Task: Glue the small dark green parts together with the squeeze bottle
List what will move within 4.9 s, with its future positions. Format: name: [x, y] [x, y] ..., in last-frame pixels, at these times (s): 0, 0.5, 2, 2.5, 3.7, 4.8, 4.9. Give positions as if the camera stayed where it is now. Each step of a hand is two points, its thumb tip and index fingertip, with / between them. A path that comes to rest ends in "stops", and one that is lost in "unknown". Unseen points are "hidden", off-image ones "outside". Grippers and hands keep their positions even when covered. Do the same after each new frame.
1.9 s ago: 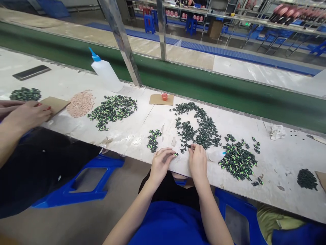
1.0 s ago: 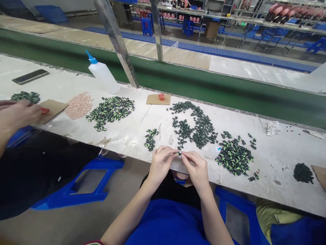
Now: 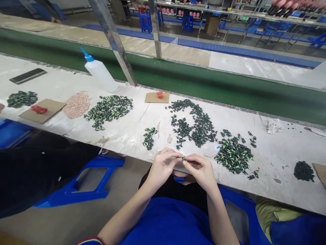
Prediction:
small squeeze bottle with blue nozzle: [211, 151] [211, 151] [211, 151] [212, 150] [200, 155] [189, 150] [189, 150]
left hand: [179, 158]/[183, 158] [181, 159]/[187, 163] [165, 143]/[162, 129] [160, 145]/[167, 133] [171, 156]/[171, 153] [170, 153]/[171, 150] [170, 153]/[171, 150]
right hand: [183, 162]/[181, 161] [186, 166]/[186, 171] [229, 159]/[234, 153] [207, 153]/[212, 152] [201, 154]/[199, 159] [190, 150]/[189, 155] [189, 150]/[188, 155]

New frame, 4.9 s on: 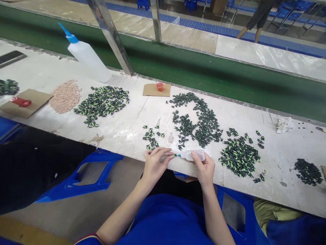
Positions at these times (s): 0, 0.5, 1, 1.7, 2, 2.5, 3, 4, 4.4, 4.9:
small squeeze bottle with blue nozzle: [194, 155] [194, 155] [219, 153] [206, 157] [209, 158] stops
small dark green part with lime accent: [175, 155] [175, 155] [174, 155] [175, 156] [171, 153] [167, 153] [169, 157] [179, 162] [188, 166] [195, 169]
left hand: [171, 154]/[172, 151] [171, 153]/[172, 152] [172, 154]/[173, 153] [172, 155]/[174, 157] [167, 153]/[170, 155] [164, 153]/[167, 153] [165, 155]/[170, 155] [172, 160]/[179, 162] [181, 163]/[187, 167] [191, 168]/[196, 169]
right hand: [193, 153]/[192, 158] [193, 153]/[192, 157] [211, 156]/[224, 155] [198, 153]/[209, 149] [192, 155]/[194, 153] [179, 149]/[178, 150] [170, 161]/[171, 161] [182, 166]/[180, 165] [190, 168]/[204, 169] [196, 170]/[208, 172]

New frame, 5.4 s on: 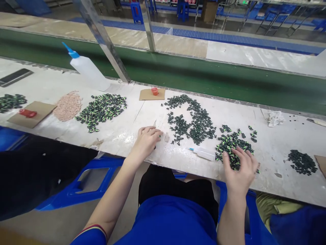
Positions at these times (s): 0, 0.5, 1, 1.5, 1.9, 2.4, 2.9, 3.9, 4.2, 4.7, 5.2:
small squeeze bottle with blue nozzle: [205, 154] [206, 152] [206, 159] [198, 157] [197, 156] [197, 156] [211, 149] [203, 148] stops
small dark green part with lime accent: hidden hidden [178, 155] [179, 155] [179, 155] [179, 155] [178, 155] [160, 153] [157, 155] [164, 155] [171, 156]
left hand: [158, 137]/[163, 135] [160, 140]/[164, 140] [176, 155]/[179, 153] [176, 156]/[177, 153] [176, 155]/[177, 153] [176, 156]/[177, 153] [177, 157]/[178, 154] [156, 154]/[161, 151] [156, 156]/[160, 152] [161, 155]/[164, 153] [169, 156]/[173, 154]
right hand: [225, 153]/[230, 150] [202, 155]/[207, 150] [203, 157]/[201, 156] [195, 153]/[195, 157] [195, 152]/[196, 157] [195, 152]/[196, 159] [206, 153]/[216, 152] [178, 142]/[178, 143] [179, 141]/[178, 143] [174, 151]/[174, 150] [175, 156]/[174, 155]

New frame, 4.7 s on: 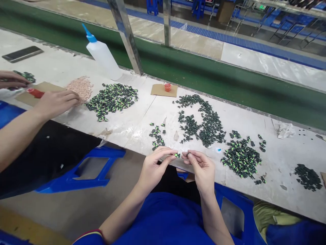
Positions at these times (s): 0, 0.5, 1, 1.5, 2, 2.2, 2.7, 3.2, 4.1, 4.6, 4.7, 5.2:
small squeeze bottle with blue nozzle: [214, 152] [214, 152] [214, 152] [214, 152] [214, 152] [214, 152] [214, 152] [214, 152] [212, 160] [205, 159] [203, 158] [202, 156]
small dark green part with lime accent: [177, 155] [184, 157] [190, 160] [191, 164] [193, 170] [194, 173] [195, 174] hidden hidden hidden hidden hidden
left hand: [174, 155]/[178, 153] [182, 157]/[186, 156] [188, 163]/[190, 161] [188, 166]/[192, 164] [189, 164]/[193, 170] [191, 168]/[194, 174] [191, 171]/[196, 174] [167, 148]/[169, 143] [180, 152]/[183, 150] stops
right hand: [189, 153]/[187, 152] [189, 158]/[186, 156] [193, 162]/[192, 164] [192, 168]/[194, 158] [192, 171]/[195, 166] [192, 174]/[197, 168] [194, 175]/[196, 171] [231, 170]/[229, 167] [206, 162]/[212, 158] [202, 155]/[201, 158] [200, 154]/[199, 157] [199, 153]/[197, 156]

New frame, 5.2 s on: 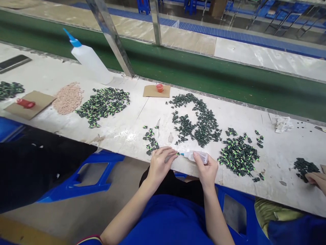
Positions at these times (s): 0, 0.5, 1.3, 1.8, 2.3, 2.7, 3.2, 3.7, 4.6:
small squeeze bottle with blue nozzle: [197, 157] [196, 156] [208, 151] stops
small dark green part with lime accent: [178, 154] [178, 154] [178, 154] [164, 151] [164, 152] [171, 150] [176, 154] [179, 157] [185, 168]
left hand: [175, 154]/[177, 153] [175, 154]/[177, 153] [174, 154]/[177, 153] [159, 153]/[163, 151] [160, 154]/[163, 152] [166, 152]/[170, 150] [172, 156]/[175, 154] [175, 159]/[180, 158] [177, 163]/[187, 169]
right hand: [194, 154]/[193, 157] [195, 153]/[193, 157] [202, 153]/[216, 154] [188, 157]/[189, 153] [178, 140]/[175, 142] [175, 152]/[171, 153] [179, 155]/[175, 157] [180, 161]/[177, 160] [185, 170]/[188, 175]

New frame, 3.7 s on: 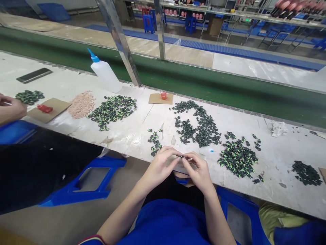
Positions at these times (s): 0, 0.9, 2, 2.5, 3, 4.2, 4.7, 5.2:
small squeeze bottle with blue nozzle: [206, 151] [206, 151] [206, 151] [206, 151] [206, 151] [215, 163] [215, 162] [211, 161]
small dark green part with lime accent: [182, 157] [187, 166] hidden hidden hidden hidden hidden hidden
left hand: [179, 158]/[182, 157] [180, 161]/[189, 167] unknown
right hand: [183, 160]/[180, 159] [187, 168]/[191, 173] [237, 164]/[237, 167] [239, 158]/[238, 157] [245, 156]/[242, 157] [221, 161]/[215, 161] [217, 159]/[214, 166] [214, 156]/[211, 164]

